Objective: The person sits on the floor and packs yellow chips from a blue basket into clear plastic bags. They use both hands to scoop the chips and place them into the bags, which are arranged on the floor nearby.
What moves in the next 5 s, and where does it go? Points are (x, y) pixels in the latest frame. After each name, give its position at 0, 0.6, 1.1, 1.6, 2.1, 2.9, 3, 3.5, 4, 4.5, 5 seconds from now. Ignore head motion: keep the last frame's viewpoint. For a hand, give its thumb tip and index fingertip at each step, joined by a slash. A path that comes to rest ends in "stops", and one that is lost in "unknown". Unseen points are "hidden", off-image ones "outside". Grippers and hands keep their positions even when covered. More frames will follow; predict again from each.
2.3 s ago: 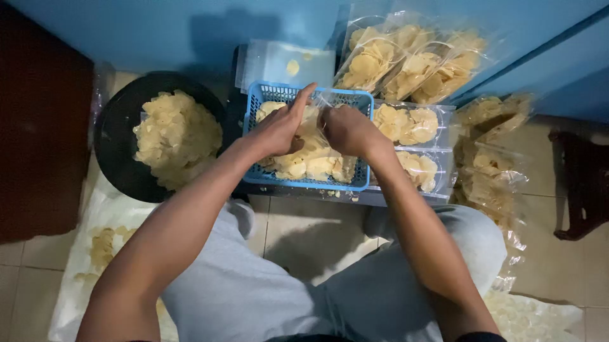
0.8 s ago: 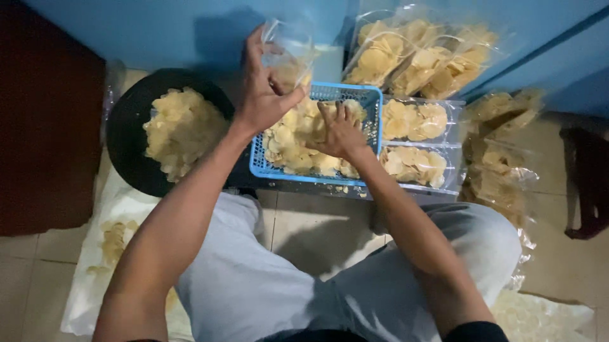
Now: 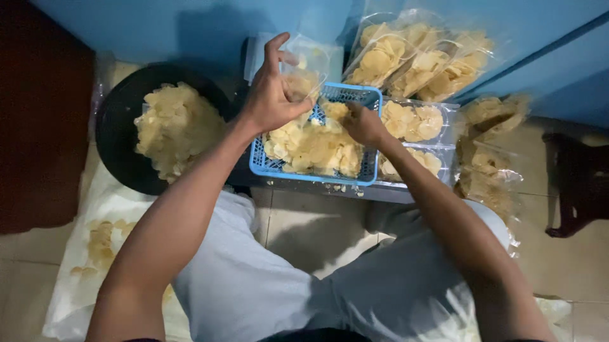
clear plastic zip bag: (302, 76) (320, 99) (314, 97) (314, 108) (316, 103) (328, 109) (329, 110) (330, 110) (328, 110) (323, 109) (291, 116)
handful of yellow chips: (336, 111) (342, 116) (341, 115) (368, 68) (356, 69) (352, 86) (349, 87) (339, 104) hidden hidden hidden
left hand: (314, 99)/(290, 37) (321, 123)/(316, 60) (310, 125)/(312, 62) (323, 135)/(316, 70) (323, 136)/(314, 72) (323, 141)/(330, 81) (325, 140)/(331, 80) (327, 140)/(333, 80) (330, 141)/(332, 77) (347, 125)/(328, 74) (284, 88)/(278, 104)
right hand: (343, 120)/(345, 104) (344, 124)/(338, 114) (343, 128)/(345, 121) (364, 69)/(374, 60) (351, 73)/(364, 69) (359, 97)/(361, 89) (353, 92)/(358, 96) (345, 100)/(349, 100) (343, 104)/(337, 103) (333, 109)/(330, 96) (368, 58)/(367, 66)

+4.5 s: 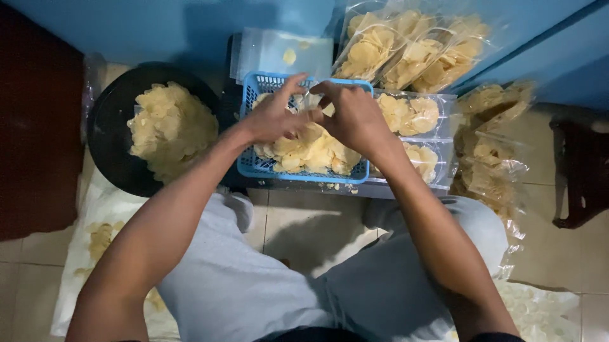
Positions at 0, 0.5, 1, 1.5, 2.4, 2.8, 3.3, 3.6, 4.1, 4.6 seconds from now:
clear plastic zip bag: (304, 109) (273, 117) (246, 83) (266, 98) (293, 104) (290, 106) (294, 109) (302, 110) (309, 109) (307, 109)
handful of yellow chips: hidden hidden hidden hidden (336, 109) (333, 83) (324, 86) (323, 92) (332, 77) (314, 90)
left hand: (328, 126)/(309, 73) (264, 89)/(259, 106) (224, 55)/(213, 81) (254, 67)/(241, 87) (289, 97)/(281, 103) (285, 99)/(278, 106) (294, 103)/(292, 112) (300, 105)/(298, 114) stops
right hand: (315, 109)/(313, 95) (343, 56)/(344, 64) (254, 157)/(267, 109) (318, 120)/(317, 117) (335, 136)/(330, 127) (338, 90)/(343, 87) (329, 87)/(335, 92) (325, 93)/(338, 100) (334, 87)/(339, 97) (327, 101)/(333, 110)

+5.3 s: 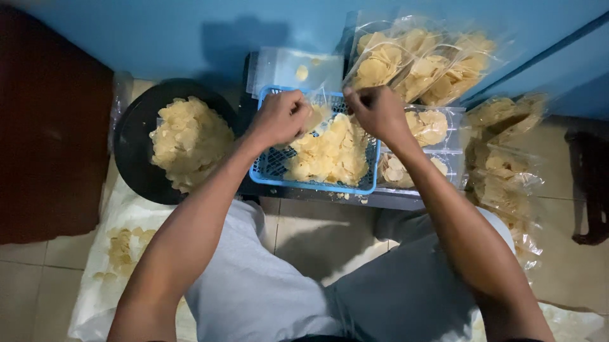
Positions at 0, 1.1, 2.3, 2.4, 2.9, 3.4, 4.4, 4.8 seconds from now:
clear plastic zip bag: (313, 116) (304, 107) (312, 118) (314, 118) (324, 118) stops
handful of yellow chips: hidden (347, 119) (355, 95) (353, 97) (339, 104) (343, 100) hidden hidden
left hand: (304, 105)/(304, 119) (297, 85)/(297, 98) (314, 105)/(314, 116) (317, 110)/(316, 117) (321, 112)/(321, 123) (319, 109)/(317, 117) (322, 112)/(319, 124) (322, 110)/(320, 125)
right hand: (346, 96)/(348, 113) (339, 140)/(341, 138) (371, 77)/(363, 89) (369, 77)/(362, 92) (341, 82)/(358, 105) (339, 102)/(352, 103) (345, 93)/(361, 114) (337, 91)/(347, 108)

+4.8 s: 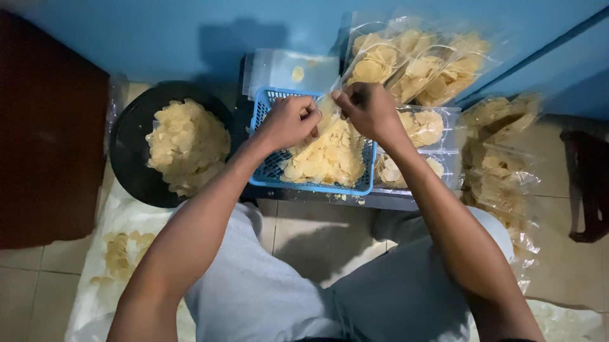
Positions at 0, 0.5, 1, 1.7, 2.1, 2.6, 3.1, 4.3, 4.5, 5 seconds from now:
clear plastic zip bag: (321, 122) (323, 122) (321, 121) (300, 102) (306, 117) (313, 123) (318, 120) (325, 124) stops
handful of yellow chips: hidden hidden hidden hidden hidden (348, 122) (353, 92) (342, 107) (338, 108) (336, 113)
left hand: (317, 111)/(315, 127) (317, 118)/(315, 126) (316, 113)/(309, 120) (292, 77)/(284, 96) (296, 93)/(294, 110) (305, 101)/(303, 121) (313, 117)/(307, 129) (321, 118)/(315, 127) (323, 115)/(317, 131) (322, 112)/(316, 124)
right hand: (332, 92)/(343, 109) (346, 80)/(342, 85) (350, 82)/(343, 84) (296, 182)/(283, 163) (324, 156)/(327, 146) (346, 126)/(356, 130) (357, 87)/(361, 91) (344, 112)/(338, 97) (343, 106)/(337, 96) (327, 120)/(331, 97)

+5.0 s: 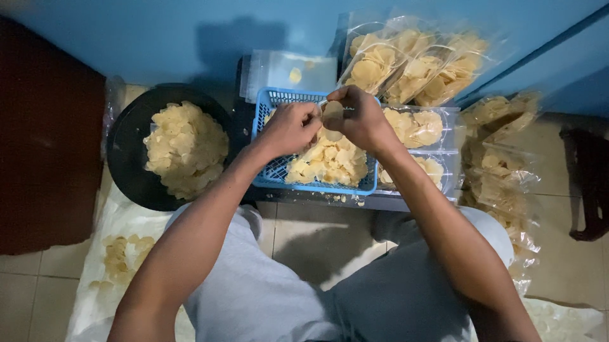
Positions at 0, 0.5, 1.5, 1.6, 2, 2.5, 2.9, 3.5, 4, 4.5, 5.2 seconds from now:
clear plastic zip bag: (319, 130) (318, 131) (322, 128) (324, 128) (325, 127) (314, 128) (290, 104) (283, 96) (312, 115) (322, 119) (319, 124)
handful of yellow chips: (333, 116) (334, 112) (348, 102) (346, 102) hidden hidden hidden hidden hidden hidden hidden
handful of yellow chips: hidden hidden hidden hidden hidden hidden hidden hidden hidden (330, 137) (353, 93)
left hand: (319, 116)/(313, 127) (319, 118)/(317, 133) (319, 111)/(314, 126) (319, 114)/(311, 125) (316, 115)/(309, 123) (305, 97)/(294, 112) (282, 78)/(280, 98) (275, 74)/(265, 98) (298, 91)/(297, 106) (314, 110)/(308, 118) (310, 123)/(310, 132)
right hand: (324, 123)/(328, 99) (329, 118)/(330, 111) (342, 112)/(344, 102) (339, 115)/(345, 98) (341, 101)/(342, 89) (367, 107)/(363, 104) (294, 161)/(291, 133) (299, 145)/(290, 131) (362, 134)/(354, 130) (322, 143)/(331, 140) (356, 84)/(358, 86)

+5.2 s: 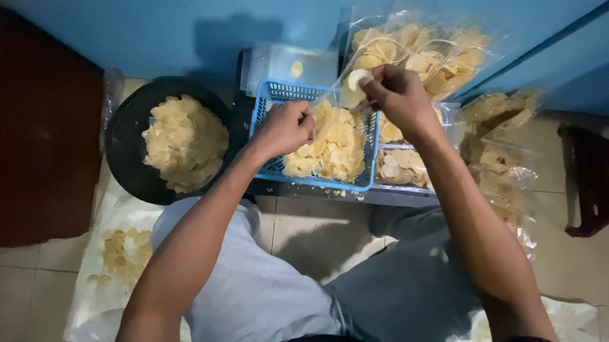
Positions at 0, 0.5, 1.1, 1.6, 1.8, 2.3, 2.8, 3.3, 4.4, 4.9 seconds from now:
clear plastic zip bag: (320, 119) (327, 122) (320, 117) (316, 105) (317, 108) (314, 116) (324, 116) (324, 114) (314, 117) (312, 113)
handful of yellow chips: (355, 87) (332, 104) hidden hidden hidden hidden hidden hidden hidden hidden
handful of yellow chips: hidden hidden hidden hidden (343, 134) (355, 114) (342, 94) (339, 92) hidden hidden
left hand: (312, 118)/(311, 127) (322, 117)/(319, 128) (307, 113)/(303, 126) (303, 95)/(298, 107) (306, 102)/(307, 113) (307, 122)/(307, 130) (312, 120)/(315, 130) (313, 118)/(315, 130) (299, 111)/(298, 120) (300, 109)/(298, 118)
right hand: (358, 78)/(359, 81) (346, 98)/(344, 97) (357, 95)/(352, 87) (359, 133)/(359, 136) (340, 146)/(350, 135) (360, 117)/(362, 116) (338, 89)/(350, 93) (354, 92)/(347, 94) (353, 95)/(350, 91) (344, 148)/(345, 147)

